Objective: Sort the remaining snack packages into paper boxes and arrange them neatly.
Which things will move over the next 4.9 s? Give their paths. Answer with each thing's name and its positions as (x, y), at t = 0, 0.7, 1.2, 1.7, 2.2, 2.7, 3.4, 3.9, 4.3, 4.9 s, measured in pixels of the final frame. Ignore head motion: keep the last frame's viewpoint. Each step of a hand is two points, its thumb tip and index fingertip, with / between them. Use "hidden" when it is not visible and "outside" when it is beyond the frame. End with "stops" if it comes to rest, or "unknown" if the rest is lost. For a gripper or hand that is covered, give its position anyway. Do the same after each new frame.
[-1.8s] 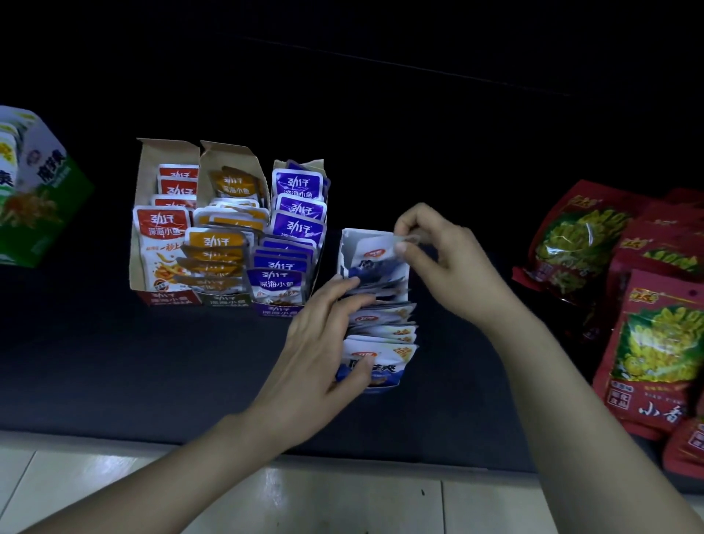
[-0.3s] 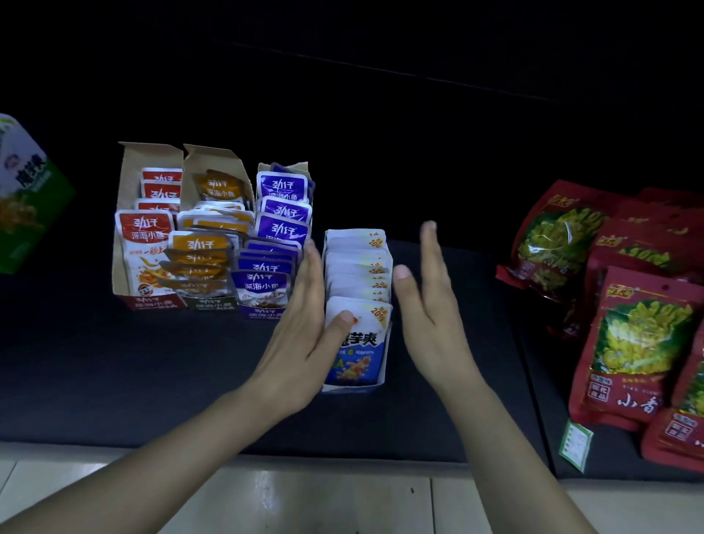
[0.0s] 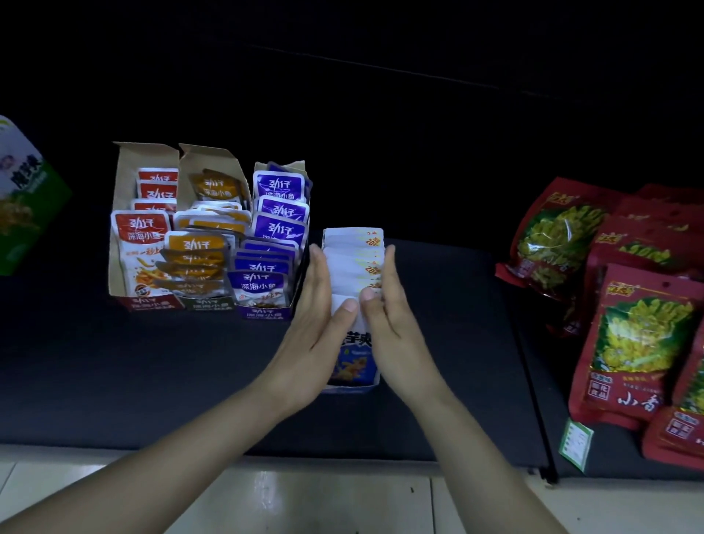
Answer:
blue box of konjac snack packets: (353, 308) (356, 309) (356, 311) (351, 311) (350, 308) (349, 307) (348, 298) (353, 309) (318, 268) outside
left hand: (353, 299)/(319, 243) (351, 323)/(322, 257) (340, 326)/(327, 274) (333, 307)/(326, 282) (337, 347)/(322, 279) (345, 345)/(305, 267) (345, 324)/(312, 247) (320, 361)/(317, 295) (283, 369)/(261, 243) outside
right hand: (361, 288)/(387, 246) (390, 283)/(410, 247) (355, 336)/(367, 290) (356, 296)/(355, 293) (362, 318)/(383, 256) (353, 330)/(385, 270) (356, 309)/(385, 246) (369, 357)/(354, 318) (356, 338)/(322, 311) outside

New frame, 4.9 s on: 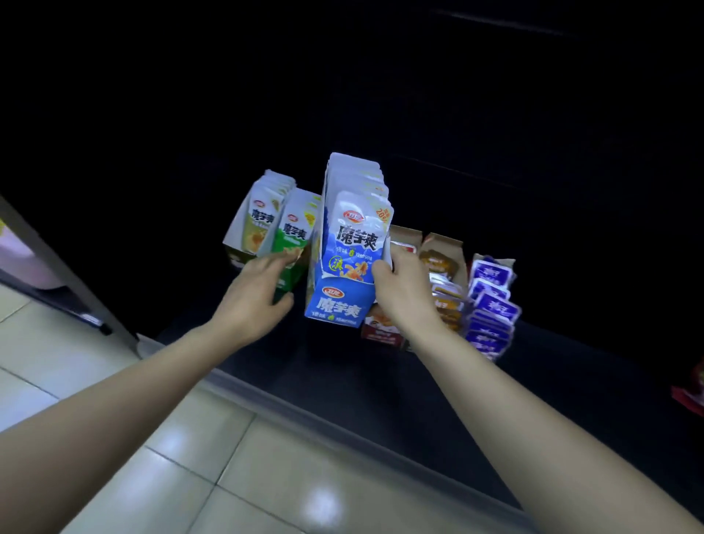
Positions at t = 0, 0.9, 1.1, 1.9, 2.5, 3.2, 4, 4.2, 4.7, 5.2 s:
blue box of konjac snack packets: (352, 242) (326, 250) stops
purple box of fish snack packets: (489, 308) (489, 308) (489, 308) (489, 308) (482, 318) (527, 388) stops
left hand: (290, 297)/(292, 255) (284, 302)/(291, 259) (288, 305)/(292, 259) (436, 323)/(444, 276) (440, 341)/(442, 284) (523, 451)/(529, 372) (533, 446)/(529, 374) (536, 442)/(530, 367) (527, 445)/(530, 395) (529, 454)/(530, 388)
right hand: (377, 266)/(369, 273) (332, 277)/(342, 264) (327, 281)/(337, 265) (528, 302)/(540, 283) (481, 357)/(491, 347) (540, 449)/(550, 409) (546, 428)/(538, 386) (543, 432)/(541, 383) (559, 400)/(549, 376) (553, 409)/(538, 399)

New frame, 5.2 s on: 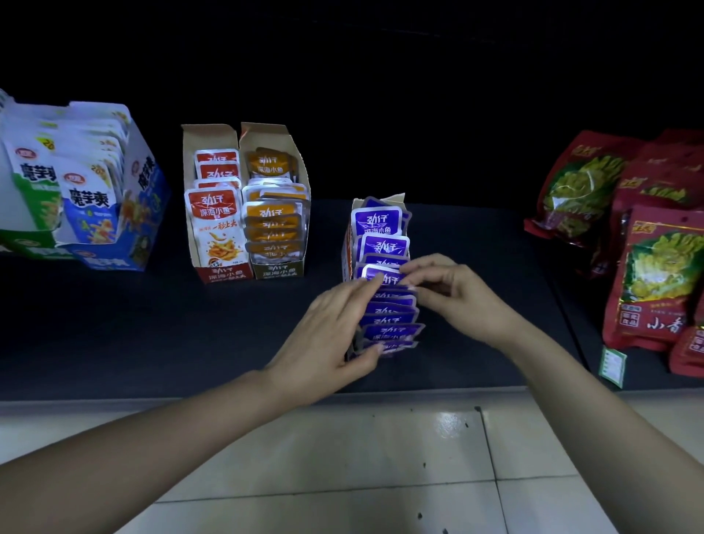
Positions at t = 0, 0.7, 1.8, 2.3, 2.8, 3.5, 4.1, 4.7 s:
left hand: (387, 344)/(381, 276) (383, 339)/(378, 278) (382, 339)/(384, 283) (381, 343)/(383, 270) (402, 349)/(382, 258) (390, 319)/(381, 264) stops
right hand: (410, 287)/(397, 281) (399, 274)/(395, 270) (413, 271)/(401, 271) (400, 275)/(392, 268) (402, 289)/(382, 271) (430, 264)/(429, 231) (412, 266)/(405, 250) (413, 260)/(409, 240)

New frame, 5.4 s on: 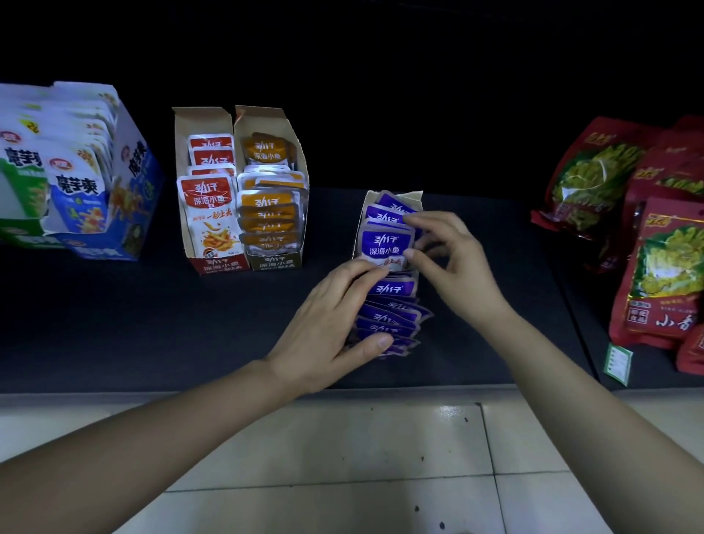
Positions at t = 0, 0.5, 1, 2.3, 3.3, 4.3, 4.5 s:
left hand: (390, 327)/(384, 268) (392, 330)/(384, 266) (392, 327)/(382, 268) (394, 323)/(389, 264) (396, 312)/(396, 248) (391, 271)/(357, 219) (380, 257)/(348, 215)
right hand: (409, 251)/(408, 217) (403, 256)/(395, 230) (401, 260)/(384, 246) (407, 246)/(403, 223) (405, 241)/(405, 215) (429, 245)/(420, 224) (434, 255)/(439, 219)

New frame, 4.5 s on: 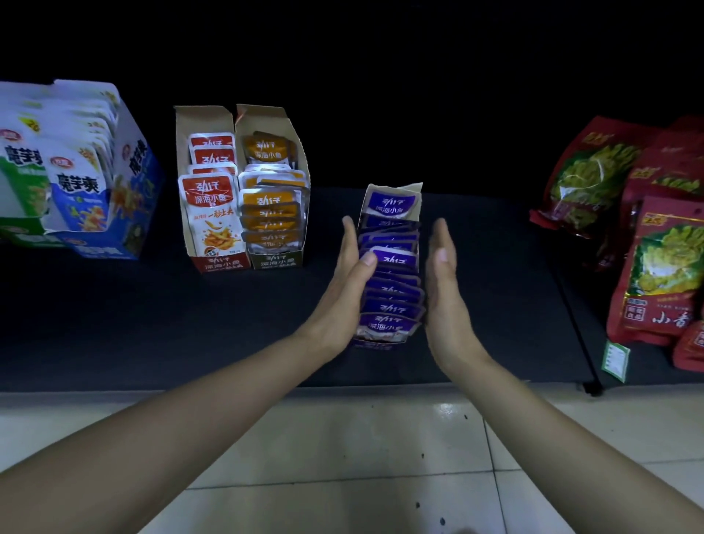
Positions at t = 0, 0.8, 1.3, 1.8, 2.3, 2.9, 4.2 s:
left hand: (383, 254)/(349, 214) (384, 252)/(365, 211) (364, 266)/(356, 235) (348, 266)/(357, 248) (362, 256)/(364, 250) (366, 242)/(367, 238) (374, 269)/(359, 229)
right hand: (436, 252)/(439, 218) (402, 266)/(401, 226) (432, 271)/(415, 255) (411, 266)/(418, 262) (407, 258)/(406, 246) (413, 262)/(415, 250) (425, 264)/(420, 244)

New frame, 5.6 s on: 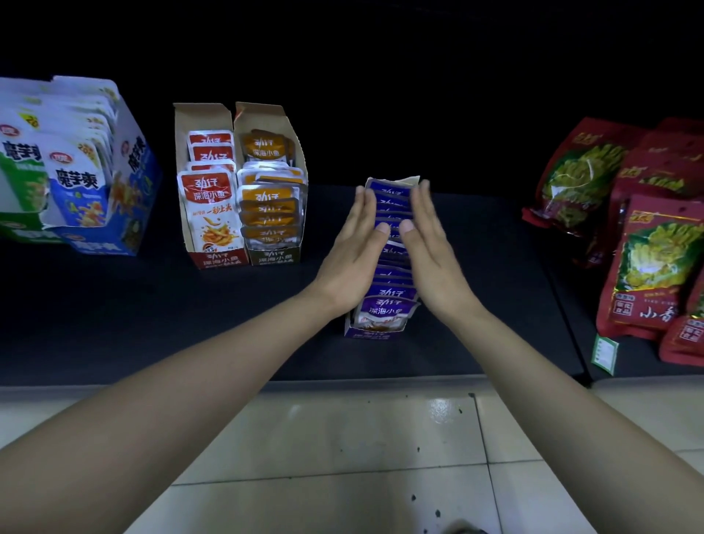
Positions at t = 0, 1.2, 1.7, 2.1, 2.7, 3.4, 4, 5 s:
left hand: (386, 224)/(368, 184) (410, 309)/(372, 224) (401, 292)/(369, 219) (396, 291)/(370, 224) (396, 283)/(382, 215) (396, 280)/(350, 207) (411, 282)/(348, 203) (402, 282)/(356, 206)
right hand: (401, 221)/(414, 185) (410, 256)/(409, 249) (410, 249)/(411, 240) (403, 250)/(403, 244) (399, 233)/(392, 230) (424, 268)/(420, 258) (396, 269)/(415, 230) (396, 258)/(416, 218)

